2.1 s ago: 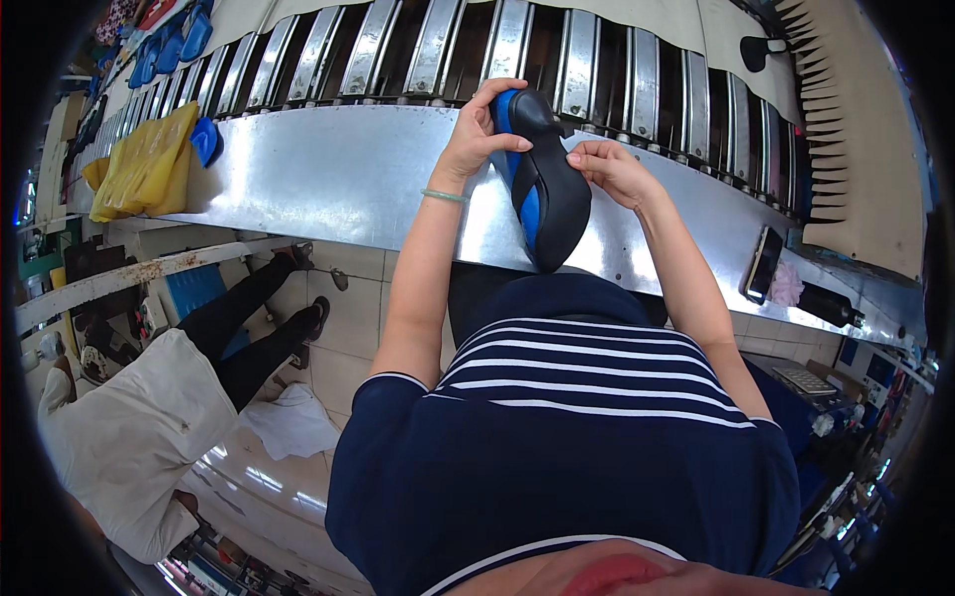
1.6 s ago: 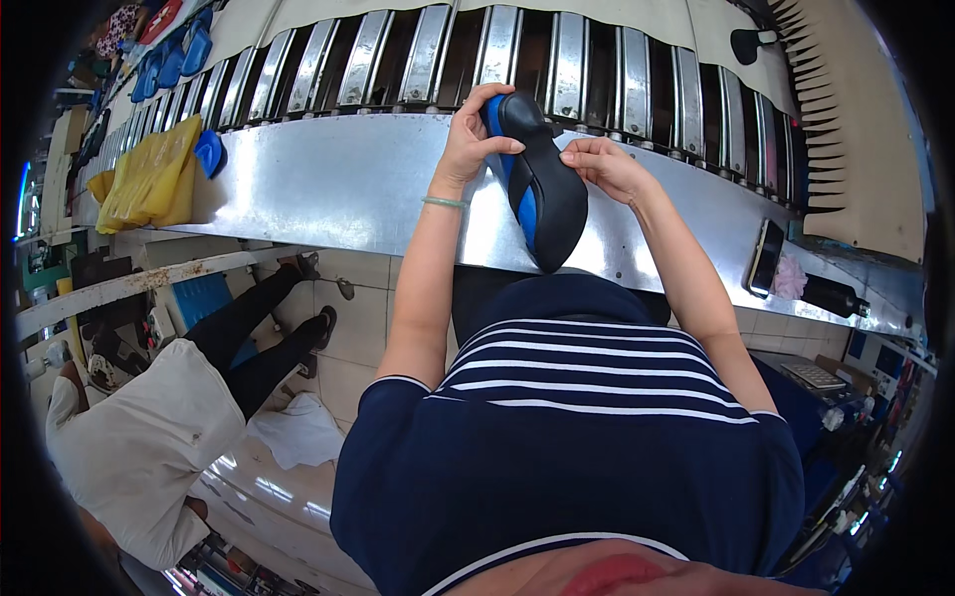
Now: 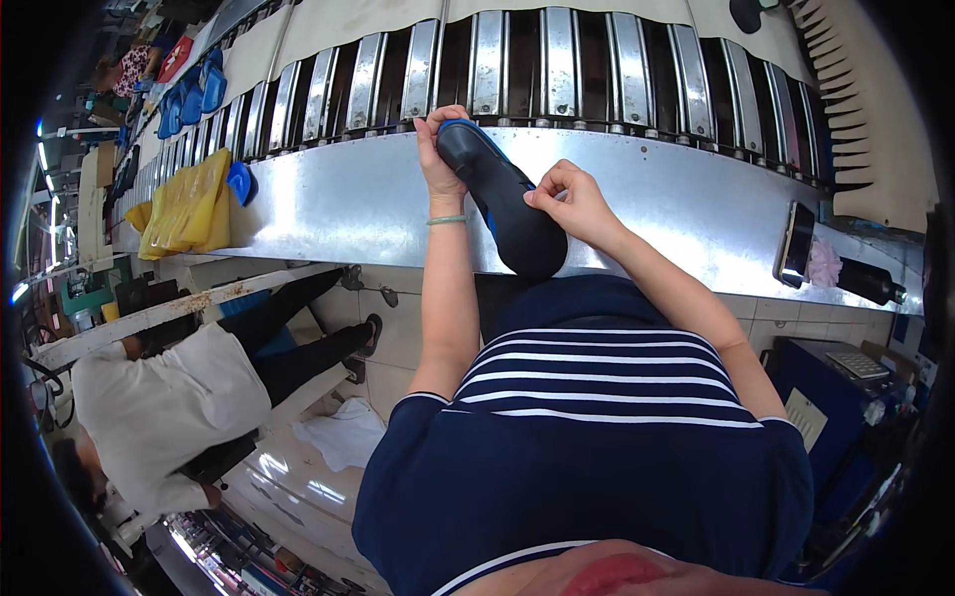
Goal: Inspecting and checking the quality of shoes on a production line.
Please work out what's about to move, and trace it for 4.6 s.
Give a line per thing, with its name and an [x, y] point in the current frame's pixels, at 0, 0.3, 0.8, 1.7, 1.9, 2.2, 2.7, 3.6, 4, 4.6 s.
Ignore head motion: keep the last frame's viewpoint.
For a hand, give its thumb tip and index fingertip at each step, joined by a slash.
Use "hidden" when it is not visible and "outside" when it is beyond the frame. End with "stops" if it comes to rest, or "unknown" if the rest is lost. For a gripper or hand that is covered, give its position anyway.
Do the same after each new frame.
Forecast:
black high-heeled sandal on blue last: [503, 198] [510, 196] [536, 187] [531, 190] [524, 194] stops
left hand: [410, 120]/[455, 117] [417, 118]/[468, 111] [453, 100]/[503, 97] [479, 118]/[495, 108] [466, 128]/[481, 113] [455, 136]/[473, 120] [450, 133]/[475, 115] [448, 136]/[476, 115] [449, 131]/[477, 113] [452, 124]/[479, 109]
right hand: [524, 197]/[540, 198] [491, 183]/[510, 131] [507, 160]/[525, 122] [495, 169]/[518, 120] [495, 181]/[510, 128] [512, 156]/[501, 132] [521, 155]/[500, 135] [514, 160]/[497, 135] [513, 150]/[499, 132] [539, 158]/[519, 143]

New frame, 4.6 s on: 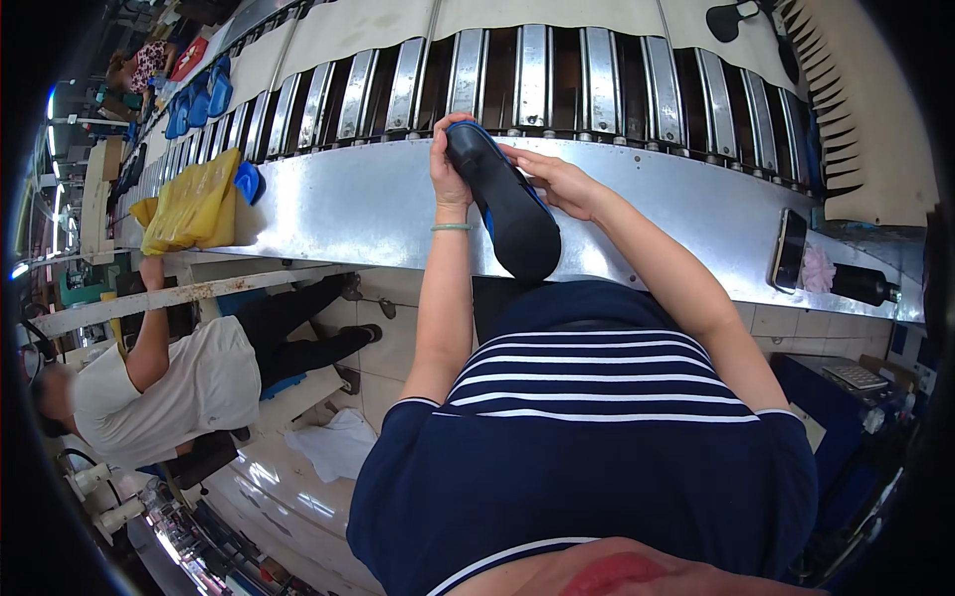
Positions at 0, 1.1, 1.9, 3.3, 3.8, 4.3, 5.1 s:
black high-heeled sandal on blue last: [503, 201] [534, 190] [525, 195] [550, 190] [548, 188] [545, 190] [539, 191]
left hand: [437, 129]/[463, 116] [508, 207]/[498, 166] [515, 217]/[486, 176] [546, 205]/[511, 165] [546, 202]/[513, 165] [549, 198]/[513, 164] [537, 201]/[507, 166]
right hand: [517, 162]/[502, 149] [581, 172]/[555, 166] [549, 193]/[553, 199] [581, 187]/[579, 192] [582, 184]/[580, 188] [577, 189]/[577, 191] [565, 185]/[568, 187]

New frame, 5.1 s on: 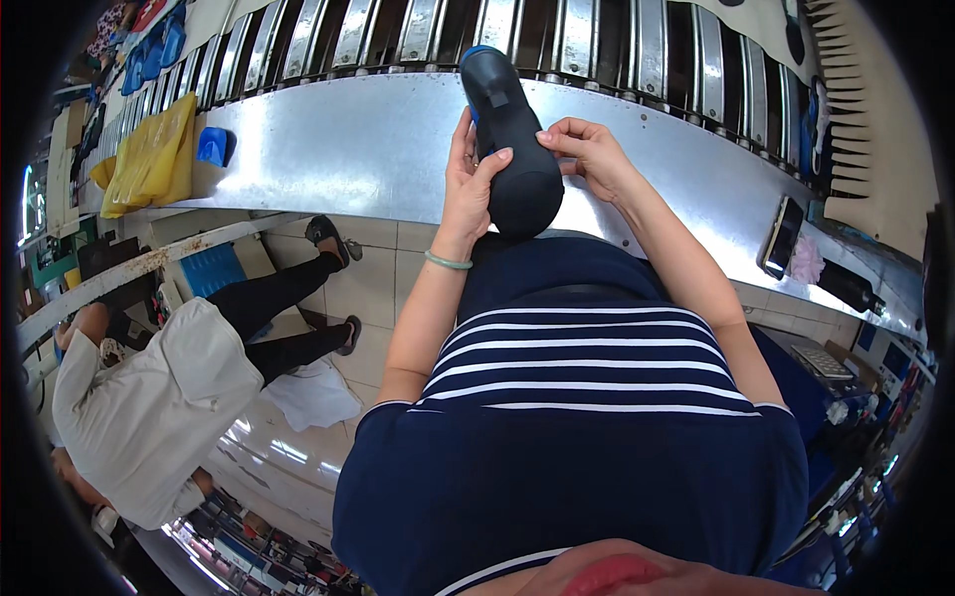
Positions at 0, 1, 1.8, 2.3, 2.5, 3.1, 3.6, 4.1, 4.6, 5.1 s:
black high-heeled sandal on blue last: [512, 142] [472, 140] [507, 133] [552, 106] [552, 107] [553, 108] stops
left hand: [508, 153]/[476, 111] [486, 160]/[458, 121] [499, 132]/[473, 98] [546, 128]/[514, 84] [558, 140]/[513, 86] [569, 149]/[508, 86] [582, 165]/[509, 96] stops
right hand: [542, 136]/[545, 139] [517, 180]/[505, 136] [541, 144]/[540, 117] [591, 120]/[579, 103] [593, 122]/[580, 104] [597, 127]/[586, 105] [582, 145]/[589, 102] [585, 145]/[591, 109] [585, 145]/[590, 111] [584, 133]/[590, 117]

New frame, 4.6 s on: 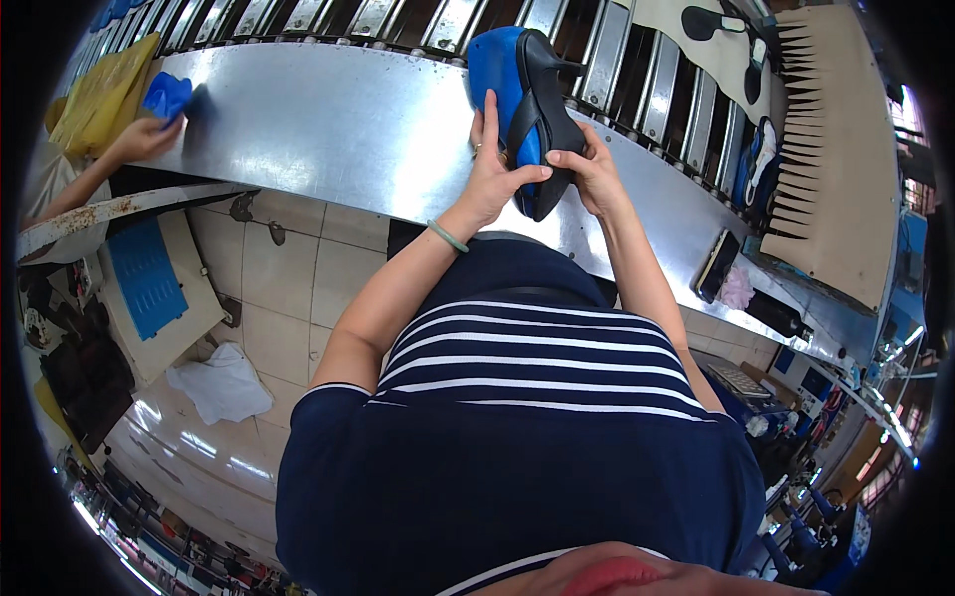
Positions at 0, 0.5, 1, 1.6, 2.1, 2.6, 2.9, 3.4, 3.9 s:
black high-heeled sandal on blue last: [525, 118] [525, 121] [523, 123] [518, 123] [511, 126] [456, 131] [465, 130] stops
left hand: [550, 172]/[487, 94] [549, 170]/[488, 94] [547, 174]/[483, 97] [538, 173]/[477, 97] [520, 178]/[475, 100] [488, 173]/[459, 125] [496, 156]/[467, 120] [503, 150]/[467, 119] [506, 149]/[468, 118]
right hand: [550, 155]/[558, 123] [552, 143]/[557, 129] [544, 144]/[552, 130] [533, 145]/[547, 125] [530, 169]/[537, 122] [500, 186]/[507, 133] [513, 162]/[509, 133] [521, 147]/[510, 126] [522, 146]/[509, 128]

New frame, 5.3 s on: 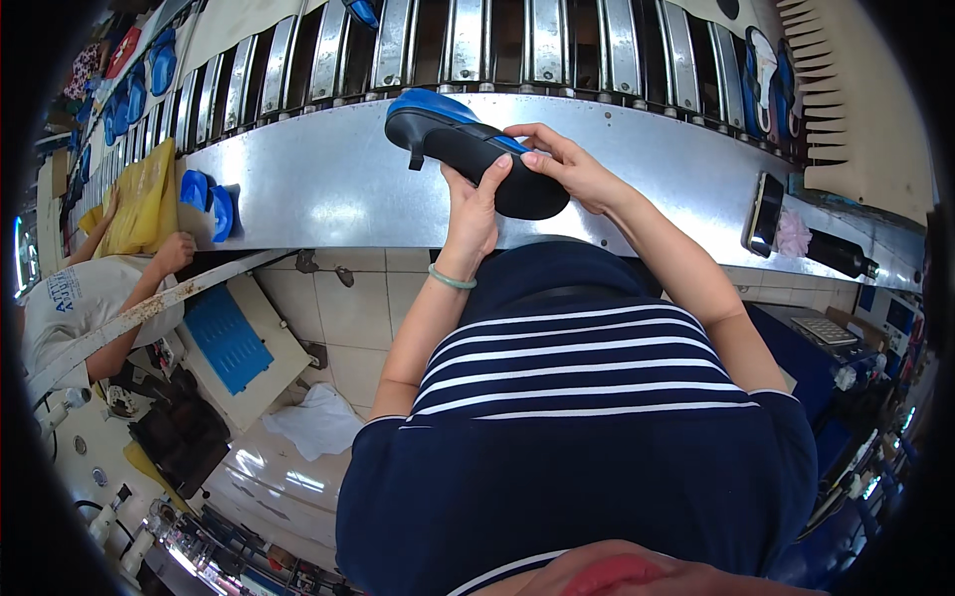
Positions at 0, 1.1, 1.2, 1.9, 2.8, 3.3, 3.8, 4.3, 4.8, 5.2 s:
black high-heeled sandal on blue last: [475, 150] [482, 146] [482, 145] [489, 143] [499, 127] [532, 111] [536, 106] [541, 93] [519, 60] [446, 29]
left hand: [505, 161]/[469, 138] [512, 151]/[467, 132] [512, 149]/[468, 132] [509, 140]/[474, 129] [497, 99]/[465, 106] [510, 116]/[482, 84] [519, 112]/[491, 83] [521, 116]/[510, 72] [512, 92]/[517, 39] [445, 34]/[419, 5]
right hand: [523, 156]/[506, 135] [521, 155]/[507, 128] [523, 152]/[508, 128] [530, 133]/[512, 126] [528, 164]/[526, 111] [568, 119]/[546, 112] [580, 108]/[551, 110] [586, 81]/[552, 86] [544, 28]/[518, 39] outside/[476, 21]

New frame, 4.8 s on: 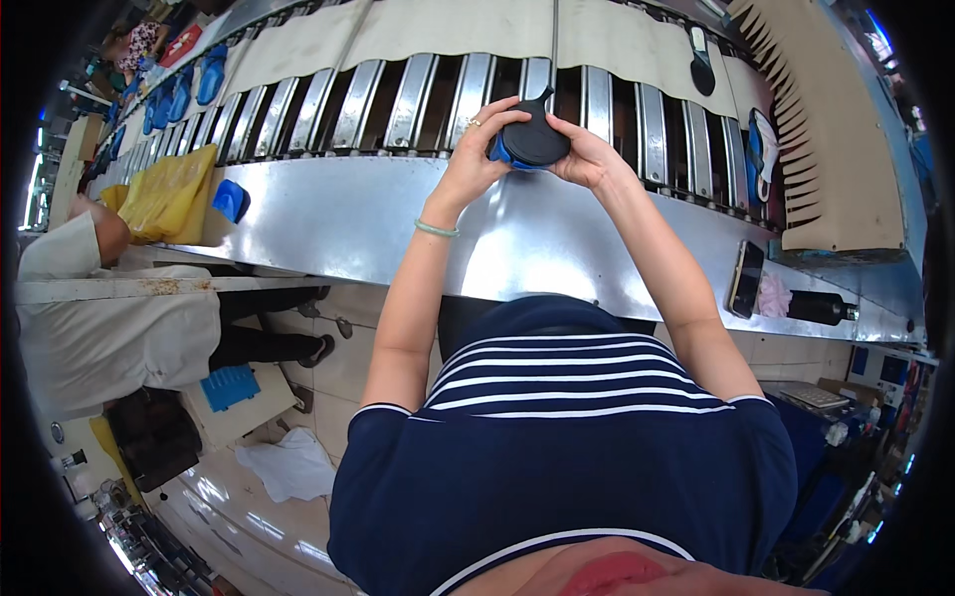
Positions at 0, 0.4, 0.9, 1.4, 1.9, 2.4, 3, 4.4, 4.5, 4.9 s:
black high-heeled sandal on blue last: [530, 137] [475, 105] [457, 85] [482, 160] [506, 198] [591, 183] [653, 231] [661, 234] [660, 234] [653, 235]
left hand: [521, 163]/[530, 119] [473, 109]/[456, 80] [426, 94]/[407, 66] [427, 146]/[440, 111] [463, 171]/[473, 146] [590, 172]/[574, 133] [672, 225]/[667, 178] [608, 219]/[603, 192] [624, 239]/[613, 187] [635, 254]/[645, 173]
right hand: [552, 112]/[531, 120] [514, 71]/[499, 101] [485, 103]/[495, 57] [486, 171]/[477, 123] [510, 196]/[504, 155] [610, 162]/[606, 138] [679, 193]/[633, 149] [696, 181]/[640, 144] [693, 180]/[639, 146] [672, 186]/[650, 171]

